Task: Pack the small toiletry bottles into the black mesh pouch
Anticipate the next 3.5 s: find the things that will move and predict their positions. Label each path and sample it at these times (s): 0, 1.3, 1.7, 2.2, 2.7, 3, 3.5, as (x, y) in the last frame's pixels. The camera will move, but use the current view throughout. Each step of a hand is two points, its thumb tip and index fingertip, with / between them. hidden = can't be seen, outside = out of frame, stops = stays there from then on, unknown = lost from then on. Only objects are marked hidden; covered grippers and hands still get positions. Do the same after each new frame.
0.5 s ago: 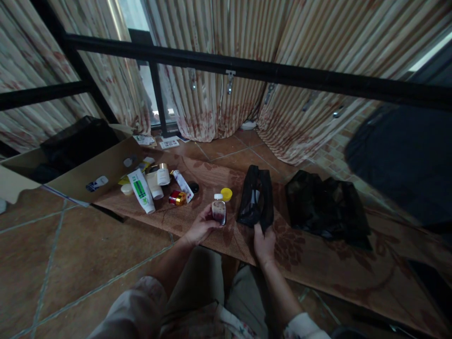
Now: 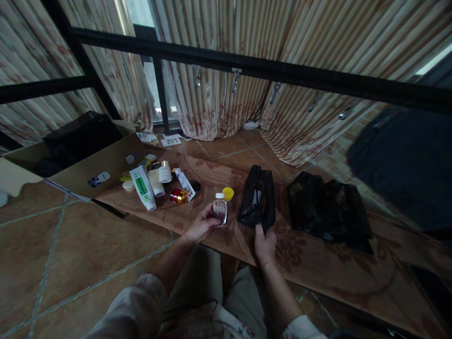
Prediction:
small clear bottle with white cap: (220, 209) (220, 209) (220, 209) (220, 209) (213, 209) (237, 188) (262, 190)
left hand: (221, 222)/(221, 205) (221, 220)/(221, 205) (221, 220)/(221, 204) (221, 218)/(221, 205) (214, 208)/(216, 204) (243, 186)/(242, 181) (266, 195)/(266, 187)

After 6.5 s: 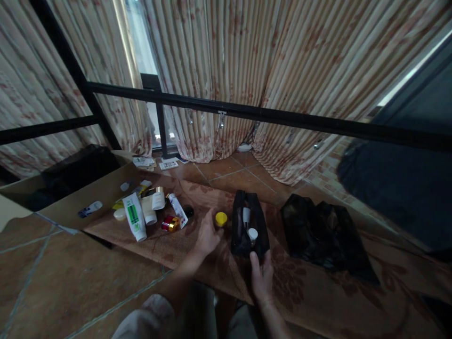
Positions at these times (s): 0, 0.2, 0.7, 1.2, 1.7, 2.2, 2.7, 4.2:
small jar with yellow lid: (221, 219) (221, 219) (216, 227) (216, 235) (216, 238) (198, 231) (194, 224) (194, 224)
small dark round jar: (189, 211) (189, 211) (189, 211) (189, 211) (189, 211) (189, 211) (189, 211) (215, 238)
left hand: (220, 229)/(214, 210) (224, 226)/(220, 213) (221, 232)/(216, 220) (221, 241)/(217, 228) (221, 246)/(218, 232) (201, 239)/(197, 222) (196, 237)/(191, 218) (208, 227)/(217, 234)
right hand: (253, 253)/(258, 240) (256, 254)/(261, 241) (269, 253)/(261, 247) (267, 251)/(256, 252) (265, 252)/(255, 252) (263, 252)/(255, 252) (263, 252)/(255, 253) (259, 252)/(253, 246)

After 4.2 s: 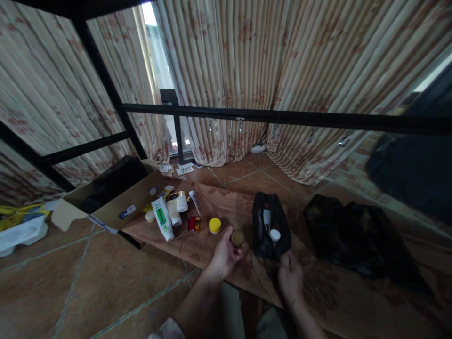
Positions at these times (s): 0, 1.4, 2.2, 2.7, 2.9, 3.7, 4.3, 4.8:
small dark round jar: (237, 238) (234, 239) (235, 237) (235, 238) (234, 237) (233, 237) (234, 222) (270, 210)
left hand: (231, 228)/(240, 234) (231, 232)/(242, 234) (234, 233)/(243, 234) (234, 234)/(243, 234) (234, 233)/(243, 234) (230, 231)/(242, 234) (242, 228)/(240, 214) (279, 222)/(280, 204)

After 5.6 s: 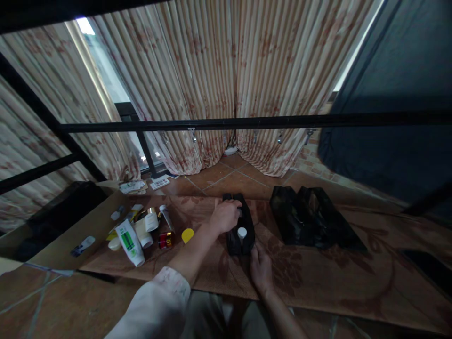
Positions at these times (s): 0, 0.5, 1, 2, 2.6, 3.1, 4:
white and green toothpaste tube: (130, 242) (130, 242) (126, 243) (130, 253) (191, 240) (190, 235) (191, 228)
left hand: (237, 214)/(241, 209) (196, 255)/(200, 248) (137, 258)/(128, 253) (137, 263)/(138, 266) (182, 262)/(186, 256) (183, 255)/(183, 248) (183, 242)/(176, 235)

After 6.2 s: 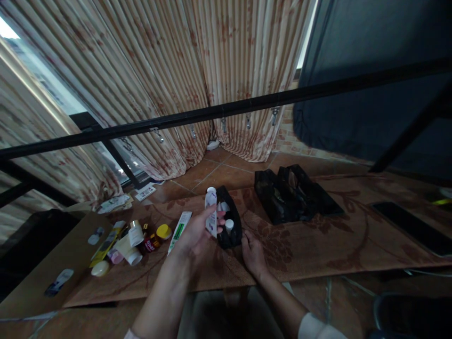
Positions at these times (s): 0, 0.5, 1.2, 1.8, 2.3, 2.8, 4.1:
slim white tube: (211, 211) (218, 207) (221, 215) stops
left hand: (216, 208)/(221, 210) (225, 210)/(225, 214) (218, 209)/(219, 204) (226, 254)/(216, 227) (223, 249)/(218, 231) (220, 248)/(220, 232) (221, 253)/(219, 233)

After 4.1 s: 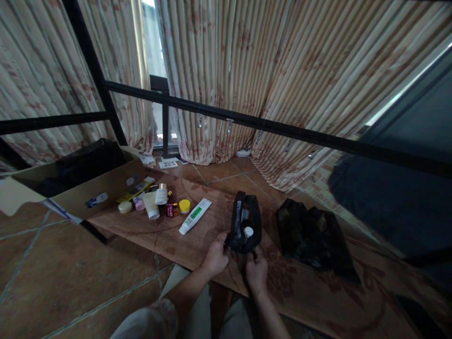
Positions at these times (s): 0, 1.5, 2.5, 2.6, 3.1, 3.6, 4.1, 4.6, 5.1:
white jar with metallic lid: (162, 194) (162, 194) (162, 194) (162, 194) (162, 194) (162, 194) (162, 194) (162, 192) (176, 187)
left hand: (228, 250)/(233, 231) (227, 250)/(233, 233) (225, 252)/(232, 235) (220, 249)/(225, 232) (175, 214)/(177, 204) (176, 214)/(171, 208) (176, 220)/(173, 209) (170, 199)/(162, 194) (176, 195)/(173, 188)

